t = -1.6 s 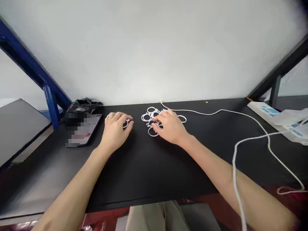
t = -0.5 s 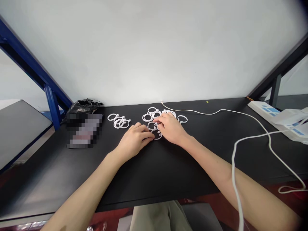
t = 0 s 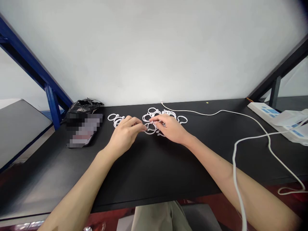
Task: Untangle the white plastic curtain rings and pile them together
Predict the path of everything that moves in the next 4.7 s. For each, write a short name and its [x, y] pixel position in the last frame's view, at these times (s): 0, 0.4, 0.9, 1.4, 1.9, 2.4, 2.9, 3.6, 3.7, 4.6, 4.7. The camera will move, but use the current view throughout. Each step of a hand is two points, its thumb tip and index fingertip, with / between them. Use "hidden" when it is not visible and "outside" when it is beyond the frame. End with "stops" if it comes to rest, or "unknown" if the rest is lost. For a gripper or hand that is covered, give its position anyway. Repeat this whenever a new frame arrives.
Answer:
white plastic curtain ring: [150, 128] [147, 126] [144, 129] [139, 123] hidden hidden hidden hidden hidden hidden hidden
white plastic curtain ring: [182, 119] [182, 119] [182, 119] [182, 119] [182, 119] [163, 116] [151, 129] [144, 127] [144, 126] [123, 119] hidden
left hand: [142, 127]/[146, 131] [145, 129]/[144, 125] [148, 134]/[148, 123] [142, 128]/[142, 118] [127, 124]/[124, 116] [138, 123]/[137, 115] [151, 135]/[151, 123] [147, 131]/[147, 122] [146, 131]/[146, 122] [127, 119]/[124, 116] [132, 121]/[130, 117]
right hand: [156, 122]/[149, 121] [152, 122]/[150, 122] [151, 125]/[149, 126] [154, 119]/[153, 116] [184, 117]/[179, 115] [166, 113]/[164, 111] [151, 127]/[150, 127] [152, 125]/[146, 125] [151, 124]/[146, 125] [152, 130]/[152, 132] [151, 128]/[150, 131]

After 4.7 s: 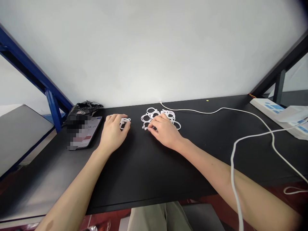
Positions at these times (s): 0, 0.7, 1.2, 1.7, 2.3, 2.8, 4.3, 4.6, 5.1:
white plastic curtain ring: [149, 126] [142, 127] [139, 124] [141, 125] [140, 126] [141, 128] [130, 114] stops
left hand: [129, 122]/[128, 118] [144, 131]/[142, 118] [144, 129]/[139, 117] [146, 131]/[140, 122] [144, 132]/[140, 121] [145, 134]/[143, 123] [145, 134]/[144, 124] [145, 136]/[145, 125] [142, 131]/[139, 121]
right hand: [149, 128]/[148, 132] [143, 128]/[143, 129] [148, 131]/[143, 124] [148, 127]/[147, 127] [149, 126]/[143, 120] [149, 125]/[145, 125] [146, 129]/[143, 128] [147, 129]/[145, 130] [147, 127]/[145, 122]

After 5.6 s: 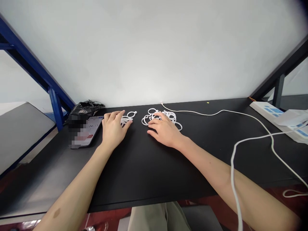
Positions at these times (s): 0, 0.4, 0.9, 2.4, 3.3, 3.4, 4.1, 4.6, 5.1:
white plastic curtain ring: [148, 121] [142, 124] [140, 129] [134, 125] hidden hidden hidden hidden hidden
white plastic curtain ring: hidden hidden hidden [145, 121] [140, 124] [139, 126] [141, 130] [141, 129] [131, 122]
left hand: [130, 120]/[125, 112] [137, 123]/[138, 119] [136, 125]/[139, 123] [141, 128]/[140, 120] [139, 122]/[139, 124] [138, 123]/[138, 125] [145, 129]/[145, 125] [146, 134]/[146, 124] [129, 120]/[122, 110]
right hand: [148, 131]/[147, 130] [143, 138]/[142, 133] [147, 129]/[141, 123] [148, 128]/[144, 120] [147, 129]/[140, 131] [149, 126]/[141, 123] [147, 128]/[143, 128] [148, 127]/[143, 126] [156, 123]/[158, 121]

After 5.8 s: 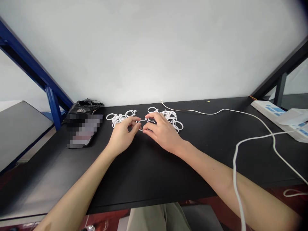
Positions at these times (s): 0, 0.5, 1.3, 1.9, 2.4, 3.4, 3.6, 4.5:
white plastic curtain ring: [143, 125] [140, 130] [141, 130] [126, 121] hidden hidden hidden hidden
white plastic curtain ring: hidden [151, 118] [151, 118] [151, 118] [142, 130] [140, 130] [139, 129] [131, 122]
left hand: [140, 123]/[140, 121] [139, 124]/[142, 125] [146, 135]/[146, 126] [133, 122]/[129, 112] [144, 136]/[145, 123] [144, 135]/[144, 126] [143, 134]/[143, 124] [137, 125]/[133, 115]
right hand: [145, 130]/[145, 132] [147, 129]/[141, 125] [148, 129]/[145, 130] [151, 127]/[152, 130] [146, 138]/[147, 137] [147, 132]/[144, 130] [146, 130]/[144, 128] [163, 117]/[162, 113]

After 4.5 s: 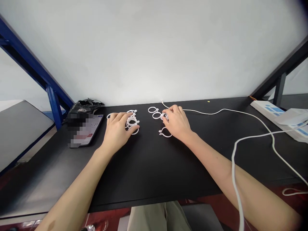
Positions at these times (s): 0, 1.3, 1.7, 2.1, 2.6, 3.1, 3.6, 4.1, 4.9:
white plastic curtain ring: [165, 117] [141, 120] [141, 123] [141, 123] [141, 124] [127, 120] hidden hidden hidden
white plastic curtain ring: [157, 116] [157, 116] [157, 116] [157, 116] [157, 116] [157, 116] [150, 123] [141, 126] [127, 118]
left hand: [137, 124]/[133, 115] [139, 120]/[144, 113] [145, 129]/[143, 117] [144, 129]/[144, 117] [145, 129]/[144, 119] [133, 123]/[128, 114] [139, 126]/[140, 119] [145, 131]/[145, 119] [132, 119]/[129, 110]
right hand: [163, 117]/[162, 113] [146, 126]/[143, 127] [150, 123]/[145, 118] [149, 125]/[143, 122] [149, 123]/[145, 124] [155, 124]/[154, 122] [155, 124]/[153, 126] [149, 126]/[143, 125] [163, 111]/[161, 111]

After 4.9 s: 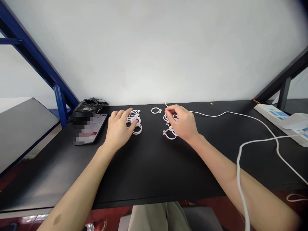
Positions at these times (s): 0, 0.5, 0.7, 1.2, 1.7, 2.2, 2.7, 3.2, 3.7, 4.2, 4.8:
white plastic curtain ring: hidden [170, 117] [169, 117] [169, 120] [168, 119] [157, 122] [150, 130] [153, 126] [155, 118] [149, 123] [147, 126]
white plastic curtain ring: hidden hidden hidden hidden hidden [153, 130] [145, 128] [144, 123] [154, 136] stops
left hand: [136, 119]/[133, 110] [133, 122]/[130, 114] [133, 122]/[129, 115] [134, 122]/[132, 115] [137, 125]/[135, 119] [155, 132]/[154, 122] [146, 124]/[145, 126] [141, 120]/[140, 123] [154, 132]/[150, 119] [151, 129]/[149, 118] [150, 129]/[151, 119]
right hand: [167, 112]/[165, 112] [174, 112]/[173, 115] [171, 114]/[172, 119] [171, 127]/[168, 129] [169, 116]/[164, 116] [162, 115]/[159, 114] [155, 123]/[153, 121] [158, 120]/[155, 117] [163, 117]/[159, 113] [157, 123]/[153, 118] [153, 124]/[151, 123]

